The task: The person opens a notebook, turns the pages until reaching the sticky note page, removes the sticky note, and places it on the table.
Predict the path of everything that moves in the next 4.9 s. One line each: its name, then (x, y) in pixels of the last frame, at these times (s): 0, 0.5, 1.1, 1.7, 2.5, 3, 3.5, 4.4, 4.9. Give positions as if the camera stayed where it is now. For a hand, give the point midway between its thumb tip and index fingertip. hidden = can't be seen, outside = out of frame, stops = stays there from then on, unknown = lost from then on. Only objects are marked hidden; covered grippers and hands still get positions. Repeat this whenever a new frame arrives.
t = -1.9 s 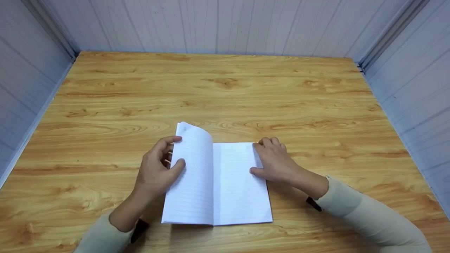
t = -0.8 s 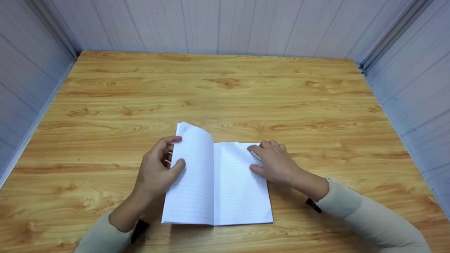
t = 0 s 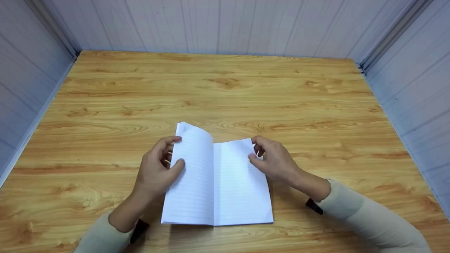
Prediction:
right hand: (247, 148) (233, 162) (224, 169) (216, 177) (247, 160) (249, 157) (249, 158) (246, 158) (244, 156)

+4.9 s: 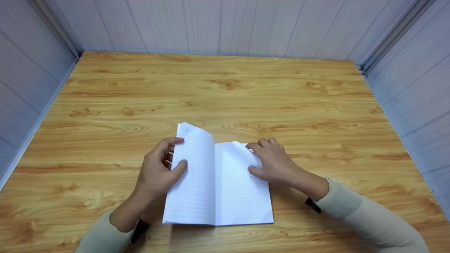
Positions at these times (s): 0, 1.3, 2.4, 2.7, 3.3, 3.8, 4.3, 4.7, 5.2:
right hand: (245, 156) (242, 148) (221, 176) (218, 179) (233, 162) (249, 156) stops

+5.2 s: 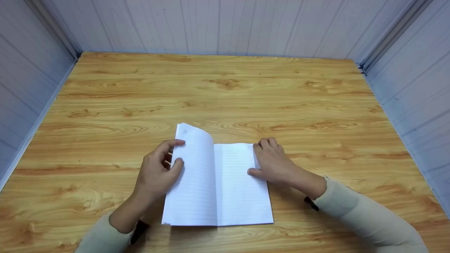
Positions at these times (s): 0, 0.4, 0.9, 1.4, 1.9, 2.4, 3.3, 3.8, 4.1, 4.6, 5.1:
right hand: (249, 157) (248, 158) (249, 154) (256, 142) (249, 148) (236, 161) (223, 172) (219, 178) (217, 180) (237, 167) (246, 162)

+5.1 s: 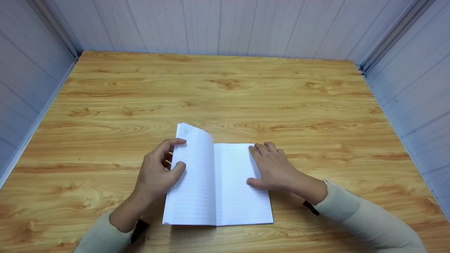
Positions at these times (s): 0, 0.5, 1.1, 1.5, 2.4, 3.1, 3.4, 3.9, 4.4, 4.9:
right hand: (246, 162) (246, 163) (244, 162) (243, 161) (236, 154) (226, 169) (217, 180) (221, 179) (245, 164) (245, 163)

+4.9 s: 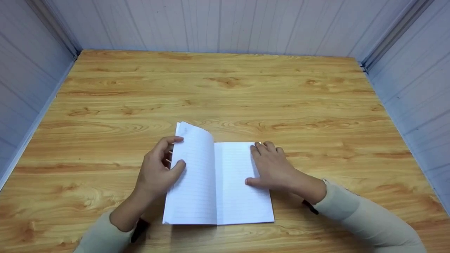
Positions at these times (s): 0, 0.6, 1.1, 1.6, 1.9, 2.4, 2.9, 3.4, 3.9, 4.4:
right hand: (246, 162) (244, 160) (244, 159) (243, 154) (244, 150) (245, 149) (239, 160) (223, 165) (216, 178) (220, 176)

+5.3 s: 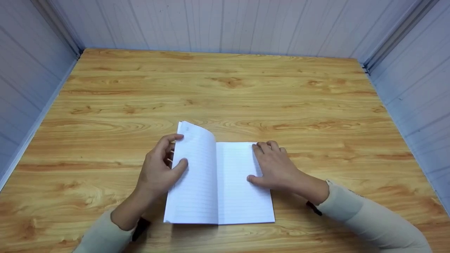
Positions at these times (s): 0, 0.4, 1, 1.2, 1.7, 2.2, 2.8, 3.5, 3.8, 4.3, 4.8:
right hand: (248, 160) (247, 159) (246, 158) (246, 158) (243, 159) (246, 155) (246, 150) (248, 139) (238, 151) (225, 171) (216, 181)

